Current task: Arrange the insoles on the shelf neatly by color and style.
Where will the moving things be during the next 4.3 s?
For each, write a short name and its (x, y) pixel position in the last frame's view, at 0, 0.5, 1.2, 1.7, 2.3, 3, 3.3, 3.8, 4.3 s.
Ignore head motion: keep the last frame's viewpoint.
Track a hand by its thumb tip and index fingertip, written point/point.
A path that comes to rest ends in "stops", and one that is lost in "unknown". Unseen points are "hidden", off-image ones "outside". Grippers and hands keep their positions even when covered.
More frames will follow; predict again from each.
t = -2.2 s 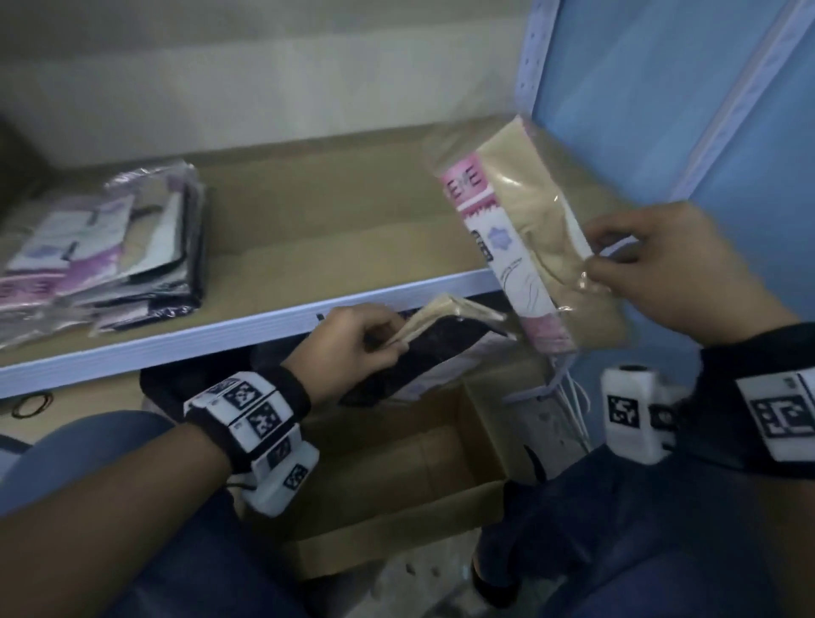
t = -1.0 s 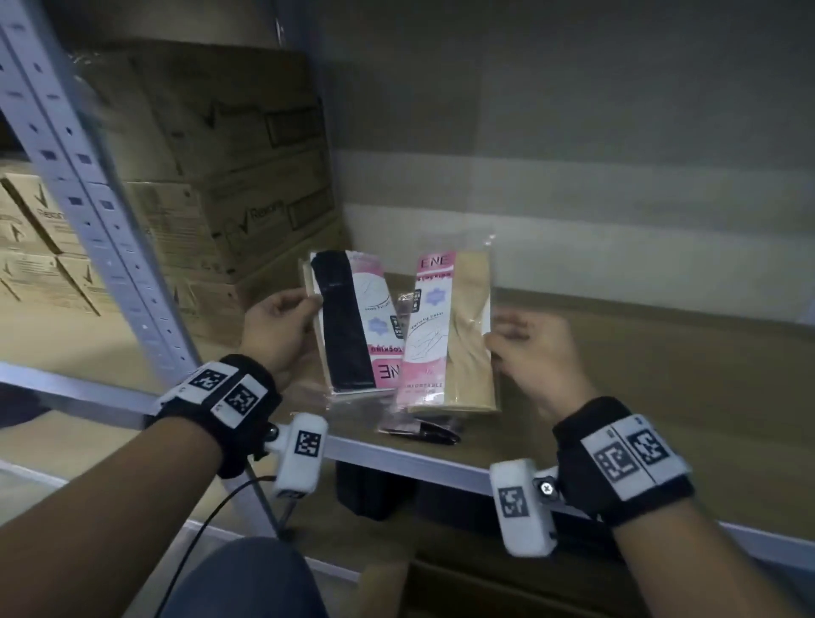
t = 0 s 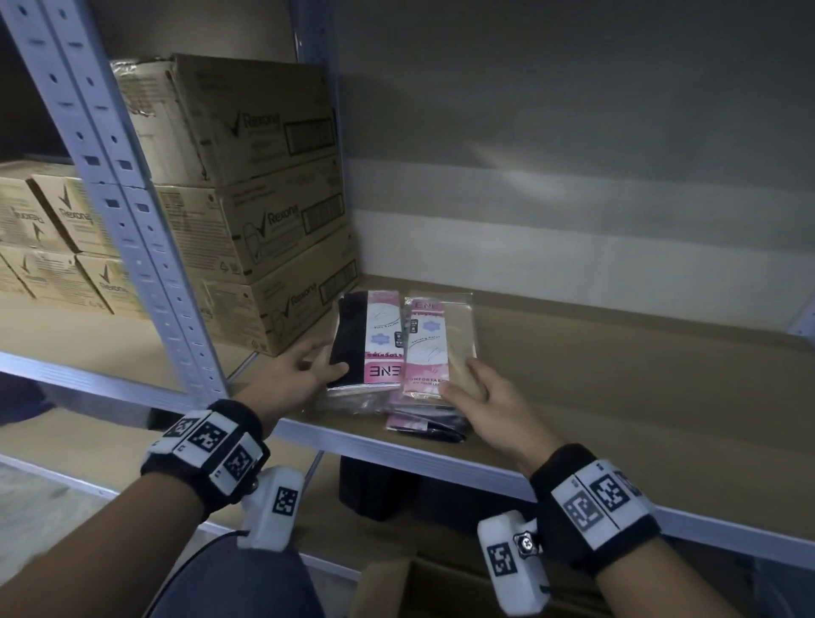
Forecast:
beige insole pack with pink label: (439, 347) (411, 331) (417, 313) (430, 318) (508, 323) outside outside outside outside
black insole pack with pink label: (367, 340) (352, 325) (361, 308) (351, 312) (396, 311) (630, 343) (740, 369) (796, 397) (744, 385)
left hand: (350, 363)/(340, 337) (341, 352)/(330, 330) (342, 330)/(334, 324) (321, 324)/(317, 320) (367, 318)/(366, 315) (586, 351)/(574, 345) (685, 374)/(664, 362) (739, 401)/(710, 387) (699, 390)/(675, 379)
right hand: (437, 380)/(460, 352) (409, 364)/(435, 340) (416, 343)/(434, 325) (451, 346)/(464, 345) (529, 340)/(527, 336) outside outside outside outside

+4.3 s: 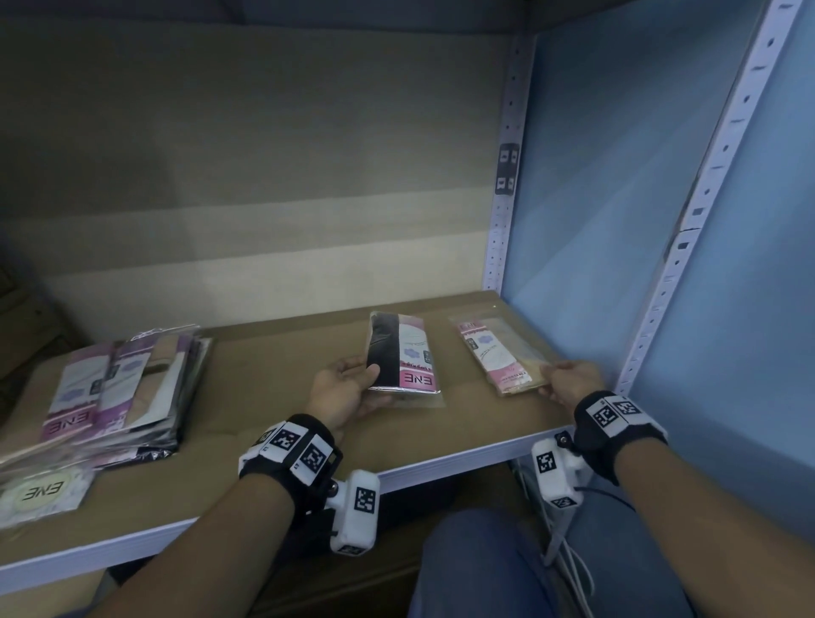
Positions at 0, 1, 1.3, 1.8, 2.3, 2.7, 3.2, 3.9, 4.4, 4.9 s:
black insole pack with pink label: (402, 356) (418, 351) (413, 375) (409, 426) (358, 345) (400, 353) (432, 368) (405, 375) stops
left hand: (379, 369)/(372, 363) (403, 373)/(389, 363) (347, 349)/(319, 338) (346, 396)/(344, 398) (349, 374)/(331, 364) (390, 386)/(377, 373) (427, 402)/(417, 389) (310, 359)/(302, 339) (62, 401)/(52, 395) (6, 449)/outside
right hand: (541, 368)/(545, 370) (452, 377)/(453, 364) (473, 366)/(457, 362) (467, 366)/(452, 363) (418, 368)/(424, 363) (441, 368)/(446, 354) (472, 389)/(471, 381) (408, 364)/(400, 358) (241, 376)/(240, 372) (152, 406)/(172, 420)

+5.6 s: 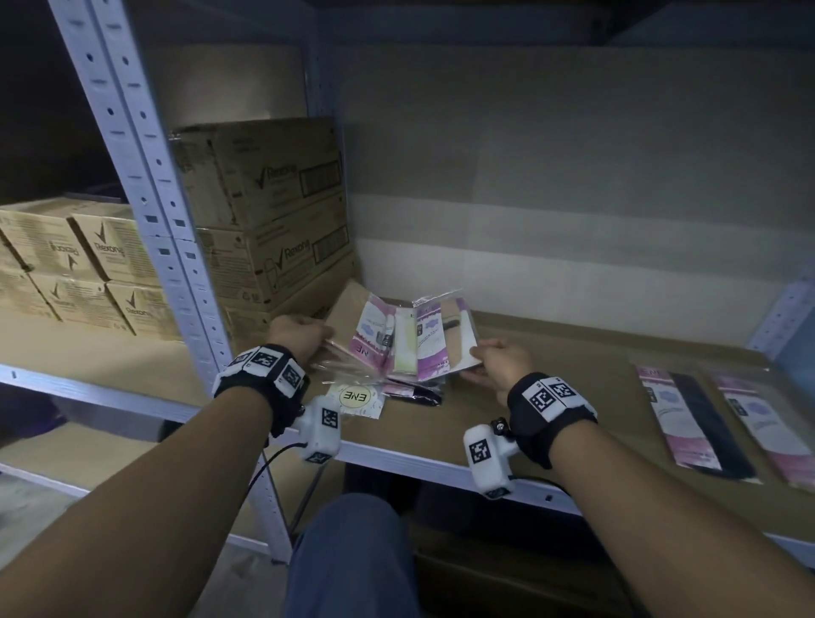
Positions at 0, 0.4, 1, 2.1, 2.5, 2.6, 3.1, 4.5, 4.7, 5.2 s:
beige insole pack with pink label: (360, 327) (391, 307) (523, 331) (537, 337) (499, 334) (500, 333) (537, 340) (552, 389) (535, 347) (560, 347)
insole pack with purple label: (444, 336) (488, 335) (621, 349) (618, 382) (591, 397) (592, 396) (594, 407) stops
left hand: (332, 335)/(328, 333) (365, 323)/(364, 318) (496, 353)/(490, 344) (509, 364)/(501, 354) (471, 361)/(466, 352) (473, 359)/(467, 351) (508, 368)/(500, 357) (468, 352)/(470, 349) (470, 355)/(471, 346) (525, 386)/(518, 368)
right hand: (471, 354)/(473, 347) (515, 353)/(520, 344) (663, 388)/(665, 374) (665, 425)/(663, 412) (630, 437)/(633, 429) (629, 436)/(634, 428) (622, 395)/(622, 394) (668, 366)/(648, 373) (653, 361)/(643, 366) (590, 395)/(593, 388)

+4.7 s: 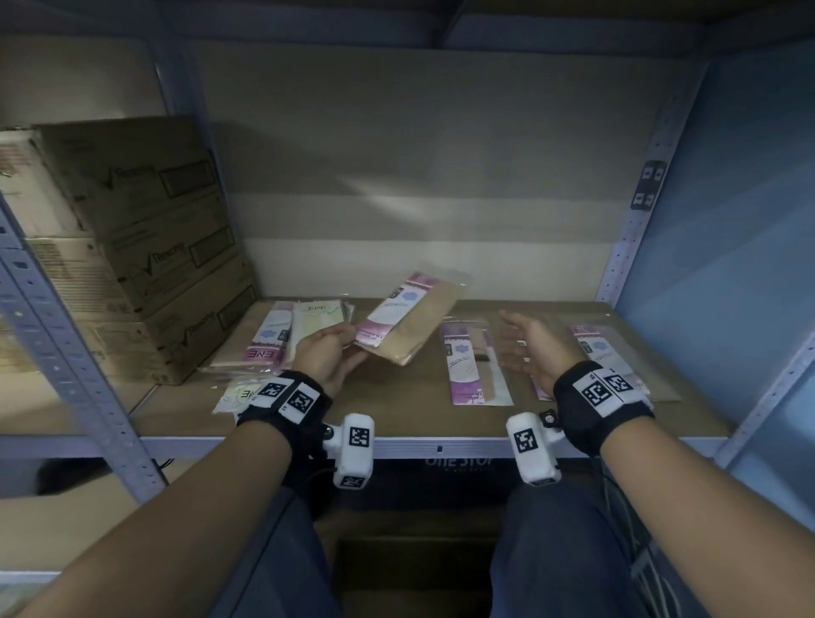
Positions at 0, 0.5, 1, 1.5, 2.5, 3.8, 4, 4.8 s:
beige insole pack with pink label: (410, 317) (428, 314) (506, 322) (599, 344) (604, 359) (616, 354) stops
light green insole pack: (316, 324) (316, 324) (316, 324) (316, 324) (316, 324) (316, 324) (317, 330) (356, 318)
beige insole pack with pink label: (256, 335) (256, 335) (256, 335) (256, 335) (256, 335) (256, 335) (262, 337) (261, 319)
left hand: (355, 334)/(356, 326) (407, 353)/(400, 339) (509, 354)/(498, 341) (617, 371)/(608, 358) (575, 357)/(565, 339) (224, 360)/(211, 372) (227, 359)/(212, 373) (227, 317)/(229, 325)
right hand: (499, 314)/(496, 320) (459, 351)/(463, 346) (554, 353)/(553, 348) (665, 369)/(662, 366) (643, 365)/(643, 356) (337, 341)/(347, 344) (338, 346)/(349, 353) (376, 330)/(379, 320)

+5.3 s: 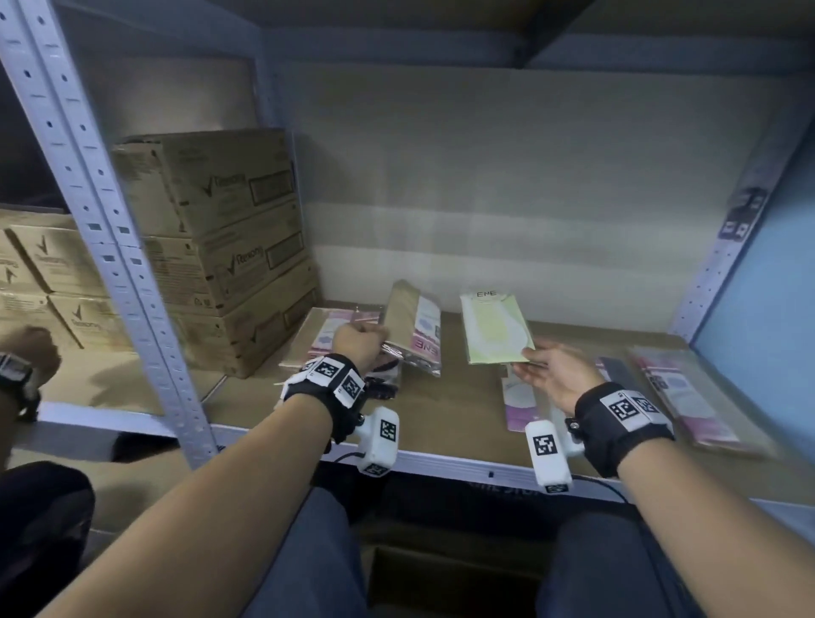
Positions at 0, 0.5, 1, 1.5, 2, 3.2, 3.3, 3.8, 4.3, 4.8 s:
light green insole pack: (495, 327) (572, 343) (590, 352) (527, 358) (466, 371) (462, 381) stops
beige insole pack with pink label: (413, 326) (486, 338) (507, 341) (457, 325) (406, 319) (475, 356) (478, 379) (483, 399) (462, 337) (493, 340)
left hand: (388, 334)/(387, 334) (461, 361)/(458, 361) (479, 362)/(478, 363) (428, 340)/(427, 339) (374, 338)/(377, 339) (430, 355)/(424, 350) (413, 348)/(409, 341) (419, 352)/(421, 358) (417, 347)/(422, 344) (464, 373)/(458, 359)
right hand: (520, 358)/(525, 344) (602, 386)/(606, 368) (621, 394)/(624, 379) (557, 396)/(560, 380) (485, 401)/(492, 388) (518, 372)/(512, 369) (530, 374)/(519, 376) (550, 378)/(545, 380) (535, 355)/(529, 362) (517, 381)/(520, 371)

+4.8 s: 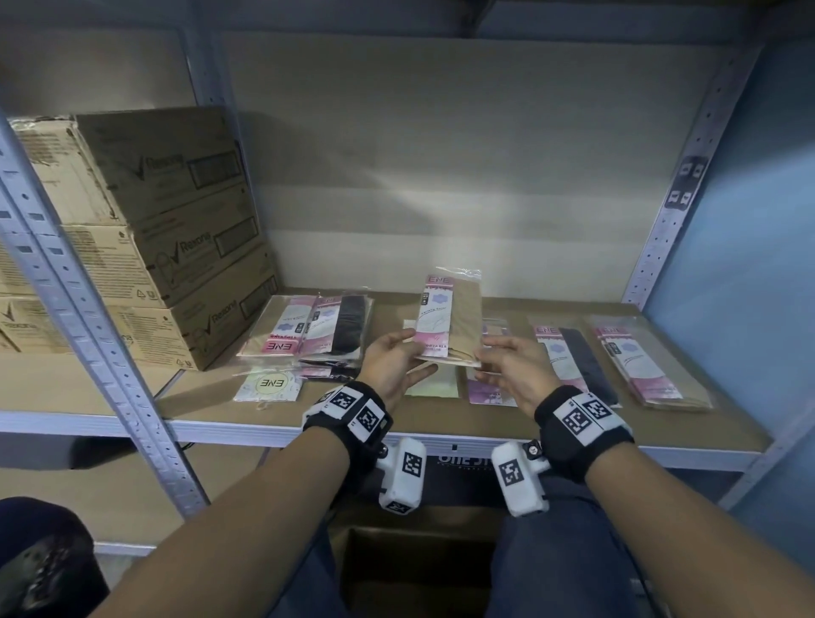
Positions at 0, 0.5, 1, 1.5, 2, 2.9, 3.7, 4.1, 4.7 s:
beige insole pack with pink label: (450, 316) (520, 327) (625, 359) (625, 360) (628, 357) (641, 356) stops
beige insole pack with pink label: (279, 326) (279, 326) (279, 326) (279, 326) (279, 326) (279, 326) (283, 329) (280, 323) (359, 310)
black insole pack with pink label: (336, 325) (336, 325) (336, 325) (336, 325) (336, 325) (336, 325) (335, 327) (343, 323) (434, 312)
left hand: (423, 350)/(418, 337) (516, 354)/(500, 344) (650, 377)/(630, 369) (668, 394)/(651, 379) (608, 363)/(595, 343) (277, 342)/(269, 332) (249, 349)/(237, 353) (241, 330)/(247, 334) (327, 325)/(330, 325)
right hand: (474, 355)/(478, 345) (556, 360)/(562, 350) (690, 383)/(692, 374) (709, 395)/(709, 384) (666, 370)/(667, 354) (386, 338)/(392, 324) (346, 346)/(361, 353) (358, 337)/(362, 329) (452, 336)/(456, 324)

